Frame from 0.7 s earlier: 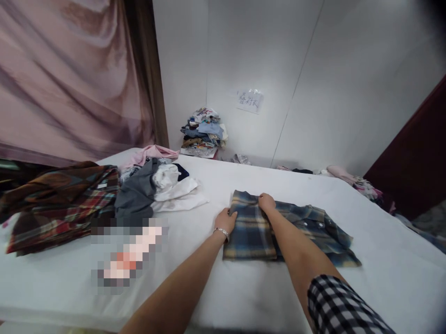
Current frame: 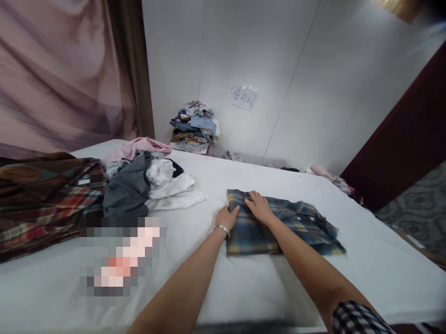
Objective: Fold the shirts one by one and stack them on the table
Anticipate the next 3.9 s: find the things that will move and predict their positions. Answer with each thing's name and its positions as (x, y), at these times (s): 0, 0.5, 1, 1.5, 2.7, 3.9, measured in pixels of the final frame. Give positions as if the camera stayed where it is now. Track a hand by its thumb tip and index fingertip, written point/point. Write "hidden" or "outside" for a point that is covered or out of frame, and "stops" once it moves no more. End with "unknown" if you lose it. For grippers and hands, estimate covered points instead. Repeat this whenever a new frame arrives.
blue plaid shirt: (282, 225) (266, 227) (278, 235) (272, 231) (270, 235) (260, 229)
left hand: (237, 207)/(233, 210) (222, 202)/(219, 204) (249, 196)/(244, 196) (256, 226)/(247, 215) (269, 207)/(266, 195) (234, 245)/(231, 217)
right hand: (244, 202)/(247, 194) (235, 214)/(233, 203) (266, 207)/(251, 206) (274, 230)/(274, 212) (293, 249)/(284, 251) (296, 260)/(298, 262)

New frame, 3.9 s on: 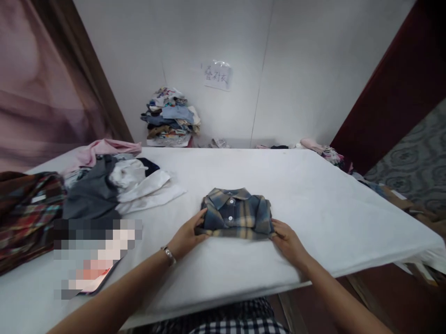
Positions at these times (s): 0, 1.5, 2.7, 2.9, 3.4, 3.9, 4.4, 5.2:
left hand: (209, 233)/(208, 207) (213, 211)/(211, 206) (232, 225)/(231, 209) (227, 217)/(227, 206) (219, 192)/(218, 186) (219, 191)/(216, 188) (232, 210)/(228, 199) (216, 211)/(213, 211)
right hand: (270, 236)/(271, 238) (267, 213)/(269, 204) (249, 220)/(252, 206) (249, 215)/(252, 201) (248, 191)/(248, 186) (251, 195)/(249, 191) (239, 209)/(242, 197) (258, 252)/(252, 256)

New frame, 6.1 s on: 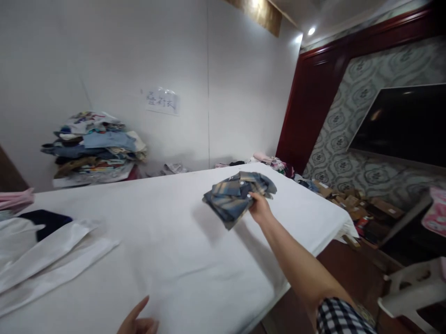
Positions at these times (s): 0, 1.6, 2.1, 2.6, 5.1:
blue plaid shirt: (236, 195) (253, 196) stops
gray long-sleeve shirt: outside outside outside outside (160, 253)

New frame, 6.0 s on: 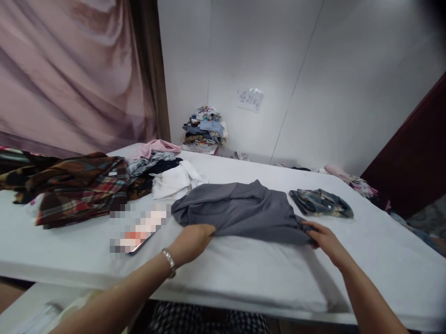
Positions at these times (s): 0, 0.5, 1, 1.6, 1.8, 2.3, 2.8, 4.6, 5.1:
gray long-sleeve shirt: (240, 212) (237, 225) (240, 219) (240, 211) (242, 213) (244, 213) (235, 221) (234, 207) (232, 204)
left hand: (211, 233)/(212, 238) (197, 206)/(195, 201) (206, 158)/(206, 158) (213, 247)/(215, 235) (211, 252)/(214, 238) (197, 227)/(199, 227) (191, 262)/(196, 245) unknown
right hand: (308, 227)/(307, 216) (258, 188)/(258, 184) (270, 172)/(269, 172) (289, 242)/(285, 231) (288, 258)/(281, 241) (300, 231)/(299, 239) (297, 283)/(287, 262) (281, 220)/(278, 209) (294, 194)/(293, 196)

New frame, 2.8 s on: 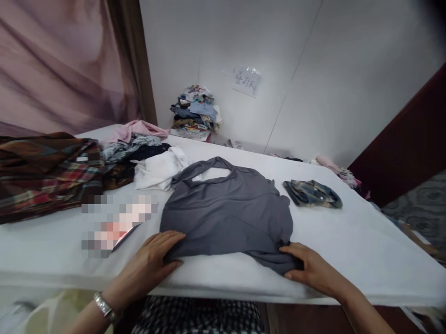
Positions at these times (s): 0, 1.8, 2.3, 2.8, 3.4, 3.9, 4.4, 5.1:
gray long-sleeve shirt: (227, 213) (227, 197) (225, 196) (222, 195) (220, 198) (229, 205) (230, 205) (223, 206)
right hand: (289, 273)/(279, 254) (274, 211)/(271, 200) (290, 186)/(288, 188) (277, 188)/(279, 192) (276, 208)/(277, 207) (298, 218)/(293, 215) (288, 214)/(285, 208) (285, 212)/(280, 207)

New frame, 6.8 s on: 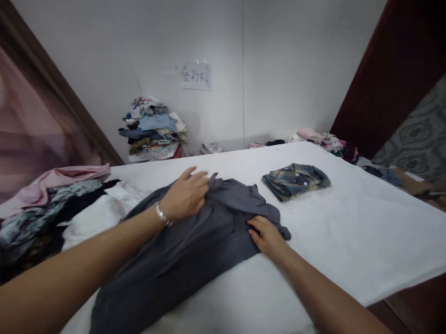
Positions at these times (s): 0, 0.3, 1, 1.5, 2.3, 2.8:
gray long-sleeve shirt: (199, 237) (196, 241) (200, 237) (189, 245) (191, 242) (188, 246)
left hand: (205, 199)/(208, 199) (190, 222)/(199, 219) (188, 195)/(187, 200) (110, 278)/(102, 292) (111, 304)/(125, 285) (109, 326)/(132, 307)
right hand: (251, 231)/(244, 225) (252, 229)/(247, 230) (253, 228)/(248, 228) (256, 221)/(255, 207) (255, 219)/(243, 213) (269, 219)/(263, 216)

